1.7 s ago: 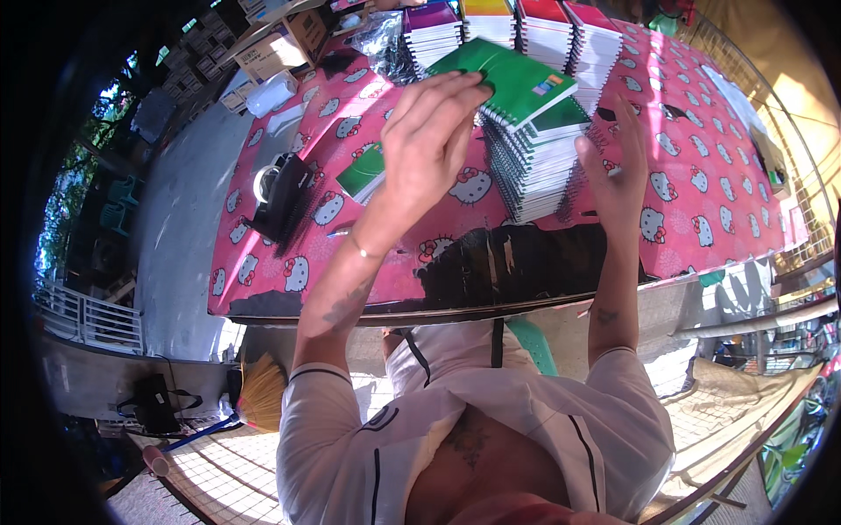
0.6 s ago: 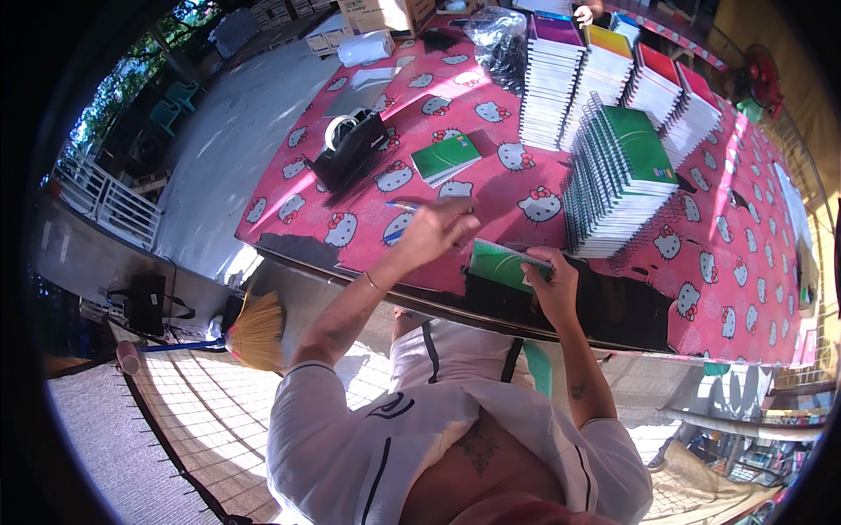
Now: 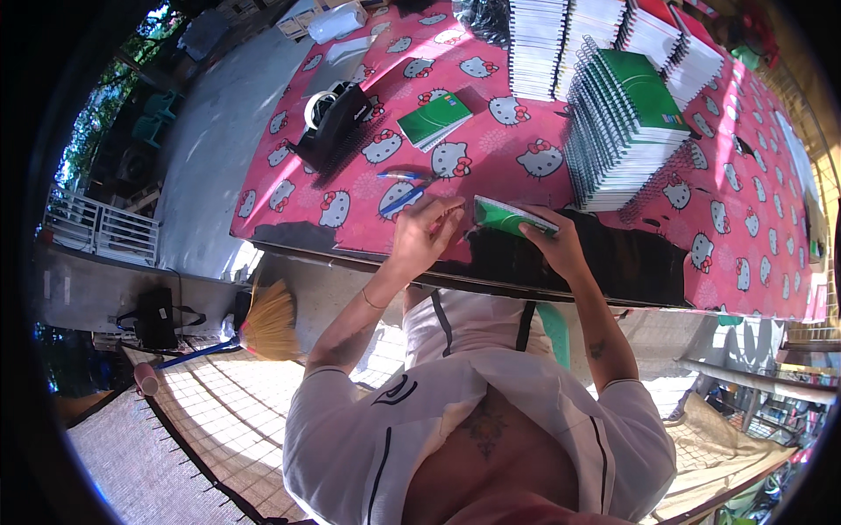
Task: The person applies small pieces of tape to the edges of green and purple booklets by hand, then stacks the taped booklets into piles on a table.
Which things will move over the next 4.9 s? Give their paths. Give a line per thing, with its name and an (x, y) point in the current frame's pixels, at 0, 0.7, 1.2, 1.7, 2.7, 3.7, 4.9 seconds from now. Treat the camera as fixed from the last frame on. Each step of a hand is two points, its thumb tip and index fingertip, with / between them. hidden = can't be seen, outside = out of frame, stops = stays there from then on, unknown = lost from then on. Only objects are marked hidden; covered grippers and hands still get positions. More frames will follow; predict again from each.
left hand: (455, 209)/(457, 197) (471, 207)/(473, 192) (504, 236)/(484, 179) (497, 216)/(496, 195) (511, 253)/(505, 202) (528, 265)/(515, 207) (521, 235)/(528, 223)

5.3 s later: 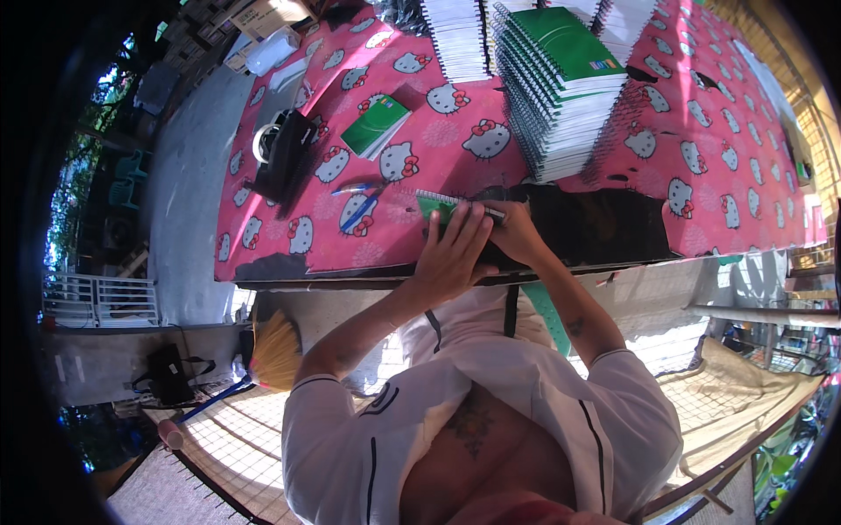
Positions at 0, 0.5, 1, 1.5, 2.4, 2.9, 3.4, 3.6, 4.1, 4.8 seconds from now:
green spiral notebook: (455, 210) (476, 219) (486, 211) outside (570, 38) stops
green spiral notebook: (374, 126) (374, 126) (374, 126) (374, 126) (374, 123) (469, 204) (473, 204) stops
left hand: (496, 263)/(491, 215) (479, 217)/(482, 201) (481, 226)/(482, 209) (548, 6)/outside (381, 153)/(384, 135) (434, 196)/(418, 173) (306, 171)/(298, 166) (375, 190)/(366, 177) (418, 209)/(416, 195) (421, 195)/(419, 190)
right hand: (474, 225)/(469, 208) (480, 226)/(478, 205) (504, 218)/(504, 211) (642, 107)/(665, 49) (588, 229)/(581, 180) (482, 208)/(483, 190) (489, 210)/(483, 193) stops

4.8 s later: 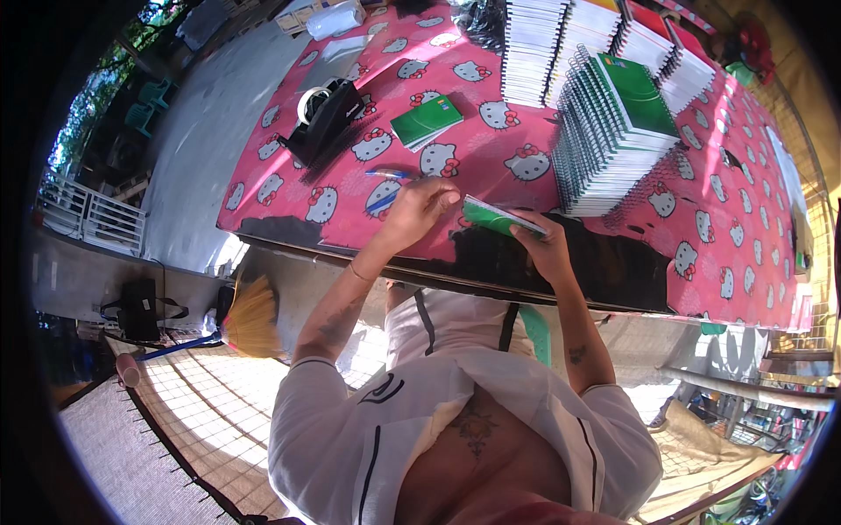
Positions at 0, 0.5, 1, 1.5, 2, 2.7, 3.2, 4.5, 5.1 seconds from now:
blue-handled pliers: (388, 188) (388, 188) (388, 188) (388, 188) (388, 188) (388, 188) (388, 188) (388, 188) (446, 235)
left hand: (456, 196)/(453, 191) (463, 208)/(462, 201) (454, 188)/(459, 199) (455, 197)/(460, 203) (480, 221)/(472, 178) (480, 207)/(479, 194) (478, 213)/(478, 197) (439, 180)/(430, 159) (445, 245)/(444, 220)
right hand: (511, 228)/(509, 213) (506, 230)/(502, 215) (509, 232)/(505, 217) (510, 235)/(504, 219) (509, 226)/(507, 209) (512, 223)/(508, 206) (511, 224)/(506, 208) (509, 229)/(507, 214) (489, 251)/(483, 234)

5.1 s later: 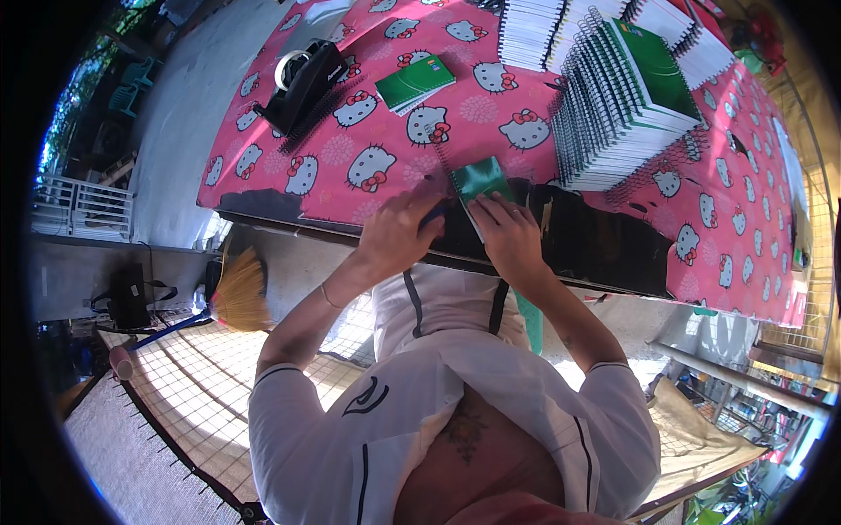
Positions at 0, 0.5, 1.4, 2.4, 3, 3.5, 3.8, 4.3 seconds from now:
blue-handled pliers: (435, 210) (444, 211) (380, 166) (340, 163) stops
left hand: (435, 216)/(434, 189) (435, 228)/(436, 198) (398, 176)/(389, 147) (492, 228)/(480, 164) (508, 235)/(497, 174) (497, 211)/(506, 179) (498, 215)/(505, 191) (496, 219)/(507, 193)
right hand: (482, 223)/(476, 204) (485, 232)/(471, 201) (487, 226)/(478, 199) (489, 203)/(486, 183) (490, 207)/(485, 186) (485, 207)/(484, 193) (484, 206)/(482, 192) (486, 202)/(487, 186)

